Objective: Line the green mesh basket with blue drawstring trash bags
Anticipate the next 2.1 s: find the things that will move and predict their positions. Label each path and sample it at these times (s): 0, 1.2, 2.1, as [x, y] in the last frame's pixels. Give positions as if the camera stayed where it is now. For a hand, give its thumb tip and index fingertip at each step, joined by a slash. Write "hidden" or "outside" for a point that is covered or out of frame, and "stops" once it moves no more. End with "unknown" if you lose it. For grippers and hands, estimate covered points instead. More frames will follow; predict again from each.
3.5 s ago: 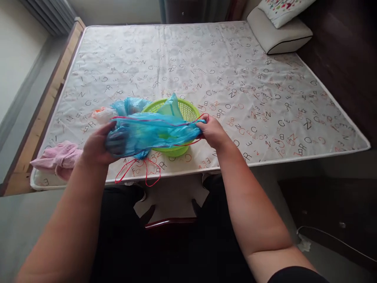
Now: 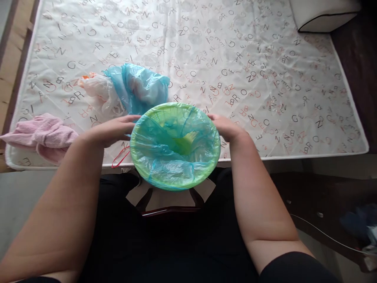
green mesh basket: [176, 146] [183, 135] [189, 122]
blue drawstring trash bag: [176, 148] [173, 134] [176, 121]
left hand: [142, 129]/[144, 121] [178, 131]/[174, 132] [182, 136]/[185, 128]
right hand: [204, 122]/[204, 119] [219, 112]/[221, 112] [226, 107]/[233, 108]

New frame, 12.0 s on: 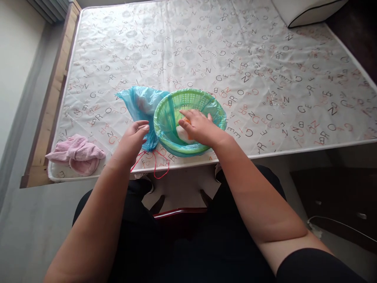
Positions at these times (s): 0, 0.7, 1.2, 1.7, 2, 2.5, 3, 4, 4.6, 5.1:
green mesh basket: [190, 122] [191, 122] [187, 117] [188, 120] [185, 118] [184, 121] [178, 130] [178, 130] [169, 146] [174, 162]
blue drawstring trash bag: [190, 124] [191, 125] [186, 118] [187, 121] [185, 120] [184, 123] [178, 133] [178, 130] [172, 146] [177, 160]
left hand: [150, 126]/[149, 123] [160, 130]/[164, 134] [148, 122]/[143, 121] [153, 124]/[154, 121] [152, 125]/[153, 121] [145, 126]/[144, 127] [149, 148]/[144, 142] [149, 136]/[147, 140] [156, 156]/[148, 154] [159, 170]/[150, 168]
right hand: [177, 118]/[179, 114] [219, 114]/[216, 121] [236, 100]/[226, 95] [214, 139]/[218, 139] [208, 132]/[206, 133] [214, 124]/[214, 125] [204, 145]/[205, 142] [206, 139]/[204, 141] [212, 133]/[216, 136] [193, 163]/[196, 159]

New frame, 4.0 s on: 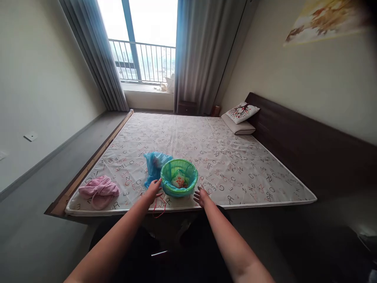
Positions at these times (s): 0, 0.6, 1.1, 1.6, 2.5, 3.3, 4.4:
green mesh basket: [179, 178] [174, 185] [177, 192] [172, 193] [179, 203] [180, 184] [180, 184]
blue drawstring trash bag: [179, 178] [175, 186] [177, 194] [174, 195] [174, 206] [175, 186] [171, 184]
left hand: [164, 179]/[161, 182] [164, 192]/[159, 191] [164, 202]/[158, 201] [158, 202]/[153, 206] [165, 211]/[161, 208] unknown
right hand: [194, 186]/[193, 188] [197, 181]/[198, 182] [186, 195]/[187, 192] [191, 197]/[194, 197] [184, 197]/[184, 195] [161, 204]/[168, 206] [207, 180]/[206, 182]

